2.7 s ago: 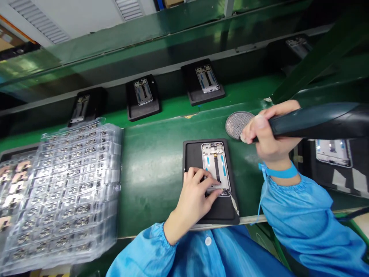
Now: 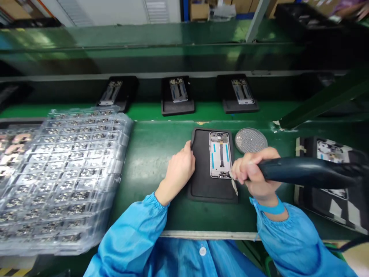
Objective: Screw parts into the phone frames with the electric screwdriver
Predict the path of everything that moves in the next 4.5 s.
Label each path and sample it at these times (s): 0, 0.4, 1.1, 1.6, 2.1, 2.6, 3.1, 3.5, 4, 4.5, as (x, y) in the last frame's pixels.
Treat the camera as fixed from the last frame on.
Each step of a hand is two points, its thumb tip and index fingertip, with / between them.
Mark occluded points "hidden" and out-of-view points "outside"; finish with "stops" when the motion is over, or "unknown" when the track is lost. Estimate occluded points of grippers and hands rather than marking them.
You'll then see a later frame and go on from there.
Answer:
electric screwdriver: (300, 172) (326, 165) (335, 158) (318, 143) (317, 140) (319, 141) (322, 139) (327, 139) (280, 142) (279, 139)
black tray with phone frame: (213, 165) (208, 98) (235, 90) stops
black tray with phone frame: (238, 93) (238, 93) (254, 86) (259, 84) (212, 180) (214, 185) (216, 190) (216, 192) stops
left hand: (188, 152)/(188, 142) (178, 97)/(178, 95) (239, 111)/(247, 104) (219, 119)/(227, 120) (183, 212)/(201, 214) (203, 186)/(209, 184) (211, 161)/(215, 154) (214, 165)/(217, 159) (217, 166)/(219, 161) (218, 166)/(220, 161)
right hand: (248, 163)/(255, 164) (283, 147)/(283, 155) (299, 137)/(302, 146) (298, 127)/(295, 136) (288, 128)/(290, 135) (288, 129)/(293, 136) (286, 128)/(291, 134) (288, 129)/(290, 135) (240, 144)/(246, 145) (245, 139)/(250, 142)

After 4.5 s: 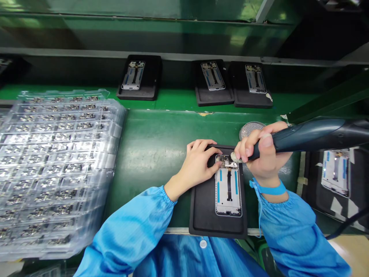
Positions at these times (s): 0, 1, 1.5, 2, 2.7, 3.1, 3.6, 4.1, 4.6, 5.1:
electric screwdriver: (303, 138) (277, 151) (299, 158) (324, 167) (348, 160) (345, 158) (344, 154) (342, 123) (334, 123) (328, 154)
black tray with phone frame: (219, 191) (222, 196) (223, 196) (223, 196) (214, 186) (215, 187) (215, 185) (211, 164) (212, 165) (213, 159)
small circuit board part: hidden hidden (60, 137) (139, 169) (235, 208) (236, 209) (237, 209) (227, 175) stops
left hand: (220, 161)/(221, 156) (210, 173)/(210, 165) (82, 130)/(75, 127) unknown
right hand: (261, 136)/(262, 139) (239, 149)/(251, 148) unknown

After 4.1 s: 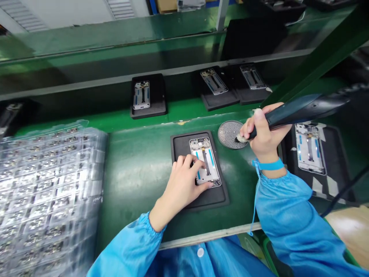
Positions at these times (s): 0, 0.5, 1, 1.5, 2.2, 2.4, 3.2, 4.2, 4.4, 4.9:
electric screwdriver: (291, 113) (285, 114) (275, 147) (259, 160) (259, 175) (264, 172) (304, 155) (343, 146) (339, 140) (307, 130)
black tray with phone frame: (199, 170) (199, 170) (198, 165) (197, 165) (194, 164) (197, 166) (188, 127) (232, 80) (231, 95) (231, 95)
black tray with phone frame: (216, 87) (216, 87) (216, 87) (216, 87) (216, 87) (216, 87) (216, 87) (216, 87) (260, 61) (272, 55)
left hand: (208, 183)/(205, 169) (209, 185)/(206, 171) (208, 176)/(205, 164) (209, 176)/(206, 164) (181, 159)/(174, 147) (177, 160)/(171, 150) (163, 120)/(161, 110) (218, 97)/(219, 94) (243, 101)/(247, 98) (219, 93)/(231, 87)
right hand: (255, 110)/(260, 115) (250, 110)/(257, 117) (254, 142)/(254, 143) (225, 170)/(228, 165) (209, 178)/(219, 176) (208, 178)/(217, 172) (291, 141)/(289, 145) (293, 124)/(296, 134) (295, 121)/(301, 131) (279, 116)/(281, 124)

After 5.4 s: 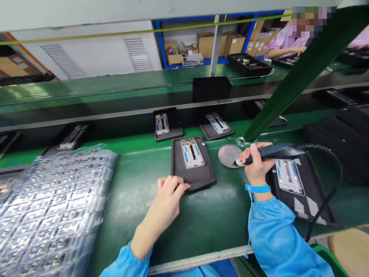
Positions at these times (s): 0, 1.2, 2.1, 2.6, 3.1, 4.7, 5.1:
electric screwdriver: (271, 153) (259, 149) (215, 159) (215, 161) (218, 175) hidden hidden
black tray with phone frame: (192, 163) (201, 223) (202, 226) (194, 229) (195, 228) (200, 218) (200, 218)
small circuit board part: hidden hidden hidden hidden (94, 172) (207, 232) (209, 232)
left hand: (175, 189)/(189, 188) (193, 187)/(195, 175) (196, 187)/(199, 174) (178, 211)/(185, 199) (95, 169)/(89, 174) (202, 230)/(207, 232) (203, 230)/(203, 218)
right hand: (251, 145)/(257, 150) (236, 142)/(247, 145) (187, 166)/(198, 165) (184, 171)/(197, 163) (204, 170)/(218, 168) unknown

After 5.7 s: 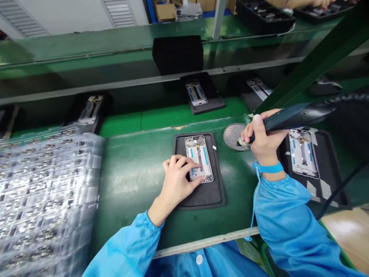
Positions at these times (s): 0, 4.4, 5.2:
electric screwdriver: (288, 119) (259, 150) (308, 128)
black tray with phone frame: (198, 170) (195, 169) (191, 91)
black tray with phone frame: (202, 93) (202, 93) (235, 87)
left hand: (204, 177)/(200, 168) (219, 206)/(201, 163) (231, 102)/(227, 100)
right hand: (252, 116)/(259, 120) (257, 137)/(266, 136) (272, 117)/(279, 124)

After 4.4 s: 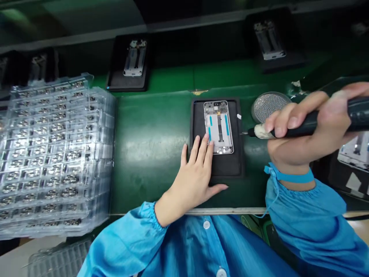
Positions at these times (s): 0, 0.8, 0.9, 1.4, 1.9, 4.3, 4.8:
electric screwdriver: (314, 122) outside outside (368, 92) (366, 94) hidden hidden
black tray with phone frame: (217, 137) (234, 11) stops
black tray with phone frame: (274, 40) (290, 30) (293, 29) outside (220, 150) (224, 172) (224, 172)
left hand: (229, 180)/(218, 135) (265, 65)/(260, 62) (264, 65)/(261, 60) (225, 50)/(224, 52) (181, 168)/(189, 152) (81, 141)/(86, 142) (71, 113)/(55, 113)
right hand: (324, 100)/(331, 103) (348, 75)/(345, 92) (343, 75)/(341, 92) (332, 76)/(322, 90) (326, 80)/(323, 90) unknown

